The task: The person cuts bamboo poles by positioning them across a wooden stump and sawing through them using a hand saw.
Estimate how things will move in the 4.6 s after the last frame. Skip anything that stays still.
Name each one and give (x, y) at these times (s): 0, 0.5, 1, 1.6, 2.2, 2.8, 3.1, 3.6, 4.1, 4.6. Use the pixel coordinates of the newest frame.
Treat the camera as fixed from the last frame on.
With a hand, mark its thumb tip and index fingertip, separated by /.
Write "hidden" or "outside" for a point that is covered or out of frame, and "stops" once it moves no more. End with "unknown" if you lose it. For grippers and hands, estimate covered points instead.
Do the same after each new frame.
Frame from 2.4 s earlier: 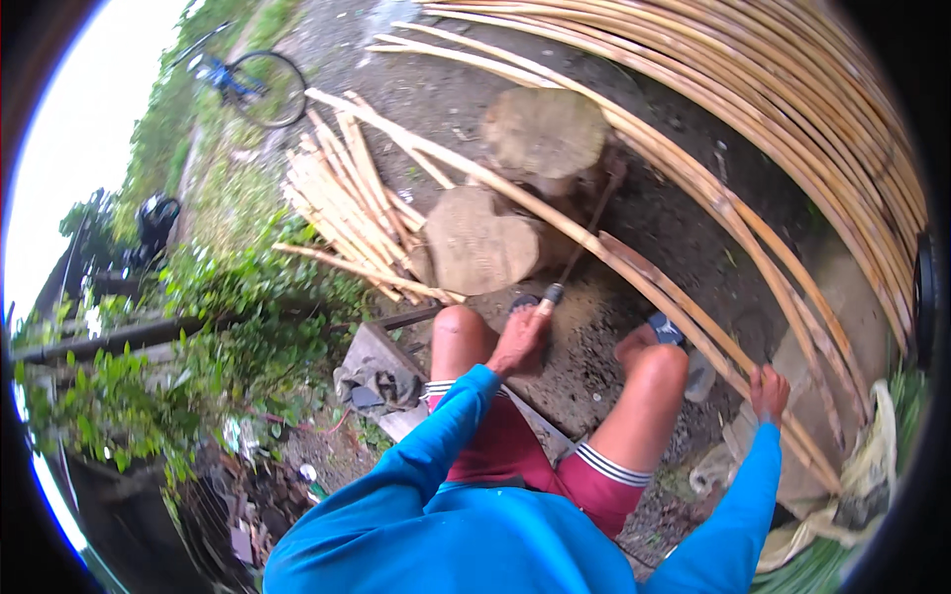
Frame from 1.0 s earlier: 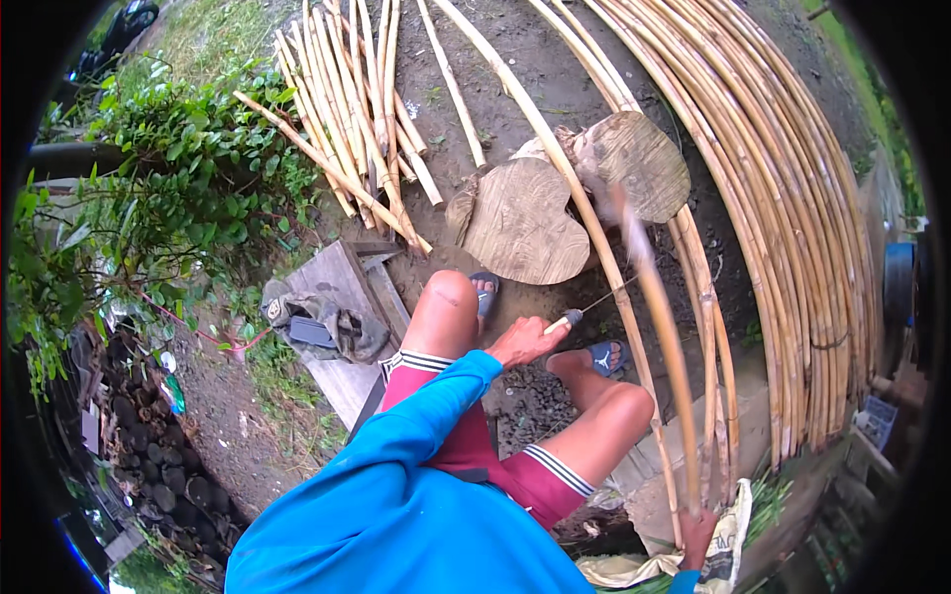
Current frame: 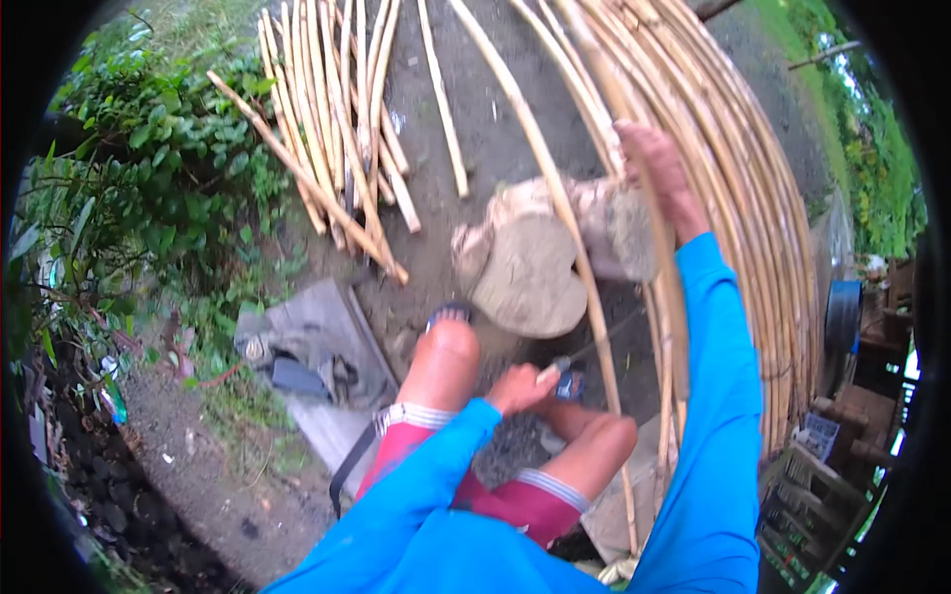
hand saw: (572, 358) (572, 362) (568, 378) (562, 381) (566, 374) (576, 360) (580, 352) (595, 363) stops
long bamboo pole: (569, 223) (569, 223) (569, 223) (569, 223) (561, 197) (575, 253) (572, 272) (569, 269) (569, 252) (563, 285)
shorter bamboo pole: (642, 163) (600, 186) (588, 184) (574, 171) (538, 130) (536, 148) (539, 167) (541, 172) (543, 163) (548, 186)
left hand: (558, 378)/(535, 389) (558, 382)/(542, 391) (565, 388)/(545, 399) (562, 391)/(548, 392) (559, 381)/(543, 395) (533, 396)/(523, 396) (517, 405)/(505, 403) (514, 403)/(501, 400) (527, 413)/(511, 406) (514, 411)/(504, 407)
right hand: (621, 126)/(614, 133) (542, 97)/(542, 108) (543, 109)/(548, 119) (544, 136)/(550, 147) (535, 145)/(549, 159) (513, 139)/(524, 141) (512, 145)/(525, 149) (506, 152)/(522, 155) (515, 160)/(523, 158) (517, 174)/(529, 175)

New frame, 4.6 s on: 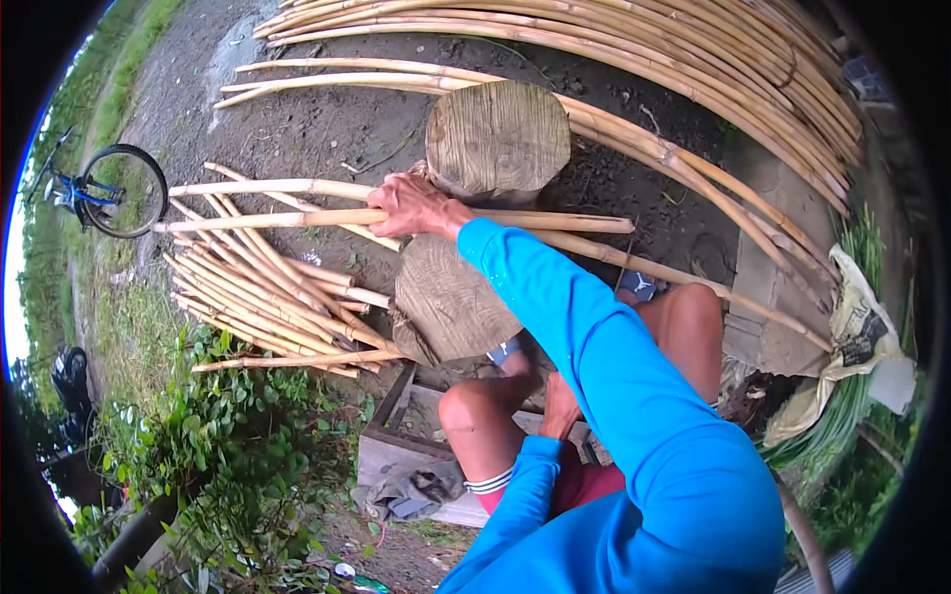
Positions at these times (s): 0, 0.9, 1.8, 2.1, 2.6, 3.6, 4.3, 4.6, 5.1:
hand saw: (624, 267) hidden (577, 321) (580, 322) (589, 324) (581, 329) (573, 333) (564, 342) (579, 328)
long bamboo pole: (528, 235) (516, 226) (614, 253) (614, 253) (614, 253) (614, 253) (614, 253) (636, 263) (626, 263)
shorter bamboo pole: (409, 200) (409, 191) (673, 162) (696, 167) (699, 195) (730, 251) stops
left hand: (594, 374)/(587, 375) (601, 363)/(595, 364) (572, 353)/(564, 371) (573, 356)/(565, 370) (582, 354)/(572, 365) (576, 360)/(565, 372) (571, 365)/(562, 376) (570, 355)/(565, 376) (580, 353)/(570, 380)
right hand: (376, 230)/(388, 213) (395, 222)/(399, 205) (722, 225)/(728, 217) (739, 228)/(743, 222) (744, 255)/(751, 242) (823, 315)/(829, 305) (689, 270)/(688, 260) (625, 264)/(617, 264) (621, 262)/(627, 272)

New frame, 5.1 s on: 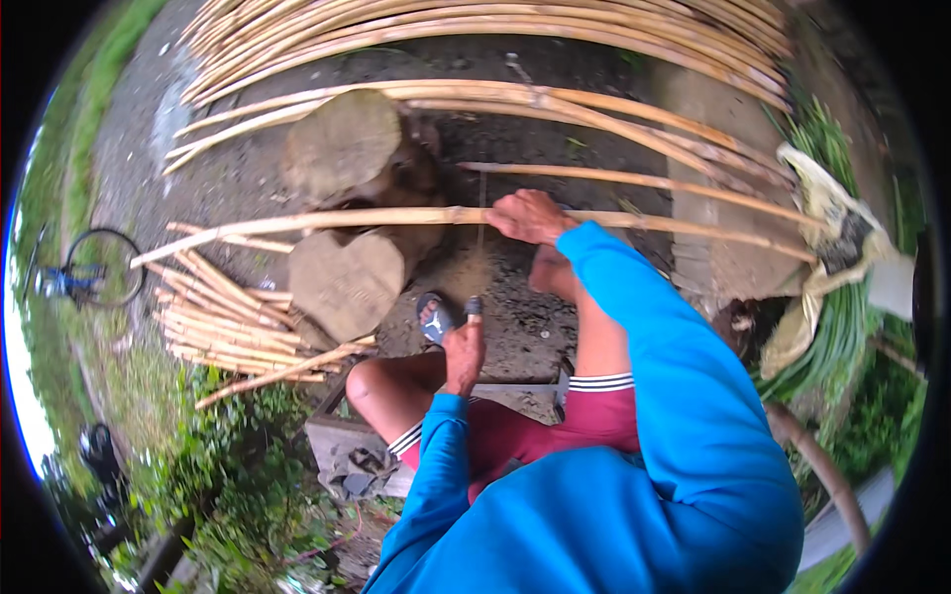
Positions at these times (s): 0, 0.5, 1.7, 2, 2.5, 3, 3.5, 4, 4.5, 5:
hand saw: (475, 290) (496, 304) (430, 284) (419, 284) (433, 288) (420, 313) (419, 297) (424, 330) (414, 273) (434, 327)
long bamboo pole: (468, 215) (425, 239) (390, 253) (397, 248) (360, 262) (375, 256) (378, 258) (378, 258) (384, 257) (399, 248)
left hand: (478, 314)/(482, 342) (494, 339)/(500, 359) (435, 325)/(434, 324) (427, 322)/(434, 326) (446, 332)/(444, 341) (440, 362)/(412, 347) (436, 353)/(411, 323) (439, 376)/(418, 351) (430, 323)/(408, 302) (448, 366)/(441, 378)
right hand: (493, 215)/(511, 223) (499, 229)/(518, 233) (429, 240)/(455, 239) (423, 240)/(452, 238) (434, 233)/(462, 232) (418, 239)/(463, 235) (420, 240)/(469, 233) (420, 239)/(471, 232) (451, 251)/(465, 233) (467, 238)/(479, 230)

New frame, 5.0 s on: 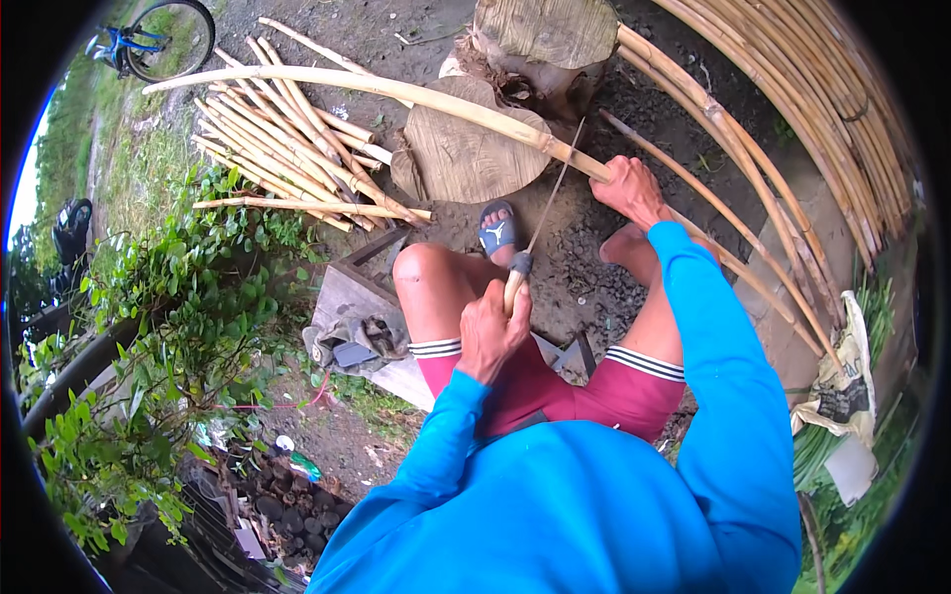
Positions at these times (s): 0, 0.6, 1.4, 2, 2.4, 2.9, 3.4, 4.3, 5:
hand saw: (533, 238) (554, 178) (539, 213) (541, 214) (554, 171) (560, 172) (537, 231) (551, 189) (536, 244)
long bamboo pole: (553, 146) (543, 148) (543, 147) (544, 152) (534, 150) (541, 151) (537, 154) (535, 156) (543, 154)
left hand: (527, 282)/(509, 290) (541, 237)/(524, 253) (533, 250)/(519, 273) (537, 250)/(522, 271) (546, 226)/(532, 250) (553, 217)/(535, 230) (534, 276)/(525, 285) (541, 259)/(531, 264) (534, 278)/(528, 278)

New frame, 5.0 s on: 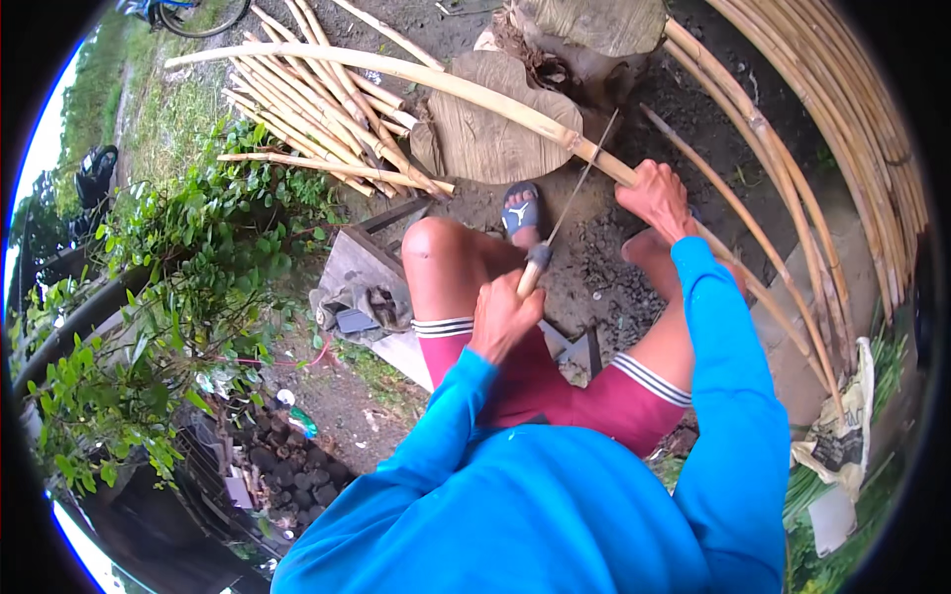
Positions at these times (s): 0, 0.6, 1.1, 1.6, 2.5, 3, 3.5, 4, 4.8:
hand saw: (553, 233) (564, 219) (513, 201) (316, 302) (356, 308) (368, 287) (396, 175) (410, 103) (404, 132)
long bamboo pole: (572, 141) (568, 146) (554, 136) (561, 125) (552, 190) (549, 126) (476, 78) (474, 91) (455, 97)
left hand: (546, 268)/(540, 268) (546, 273)/(539, 272) (519, 247)/(507, 241) (340, 308)/(337, 311) (371, 329)/(365, 333) (378, 316)/(374, 323) (393, 203)/(387, 206) (395, 132)/(401, 153) (388, 169)/(392, 185)
right hand: (626, 183)/(638, 179) (621, 188)/(632, 184) (622, 187)/(631, 181) (621, 179)/(634, 176) (622, 212)/(632, 219) (599, 170)/(617, 178) (514, 108)/(548, 84) (612, 163)/(636, 153) (599, 170)/(615, 173)

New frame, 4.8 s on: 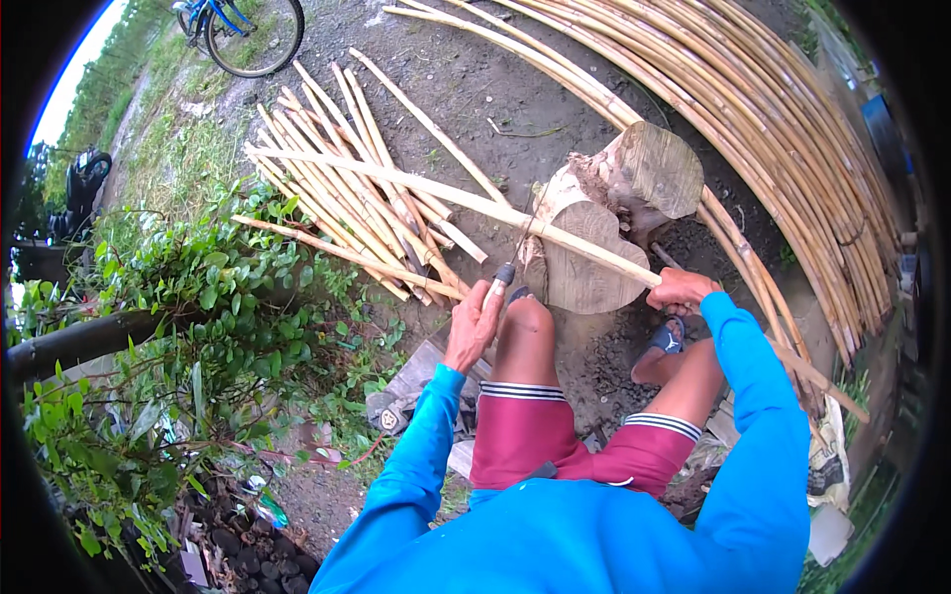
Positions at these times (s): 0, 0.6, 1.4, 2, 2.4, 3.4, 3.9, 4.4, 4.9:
hand saw: (514, 258) (519, 267) (516, 266) (517, 258) (524, 258) (495, 299) (518, 265) (548, 274) (622, 305)
long bamboo pole: (547, 232) (542, 231) (545, 231) (537, 237) (541, 239) (537, 236) (537, 255) (570, 247) (617, 279)
left hand: (498, 290)/(492, 303) (511, 294)/(503, 308) (505, 302)/(495, 289) (507, 290)/(490, 302) (511, 297)/(496, 307) (488, 318)/(474, 337) (505, 298)/(495, 316) (554, 297)/(538, 313) (611, 338)/(594, 345)
right hand: (657, 305)/(666, 307) (634, 293)/(645, 294) (623, 290)/(636, 286) (622, 292)/(635, 287) (624, 296)/(636, 290) (623, 294)/(635, 288) (620, 300)/(632, 294) (653, 302)/(661, 302) (692, 347)/(700, 347)

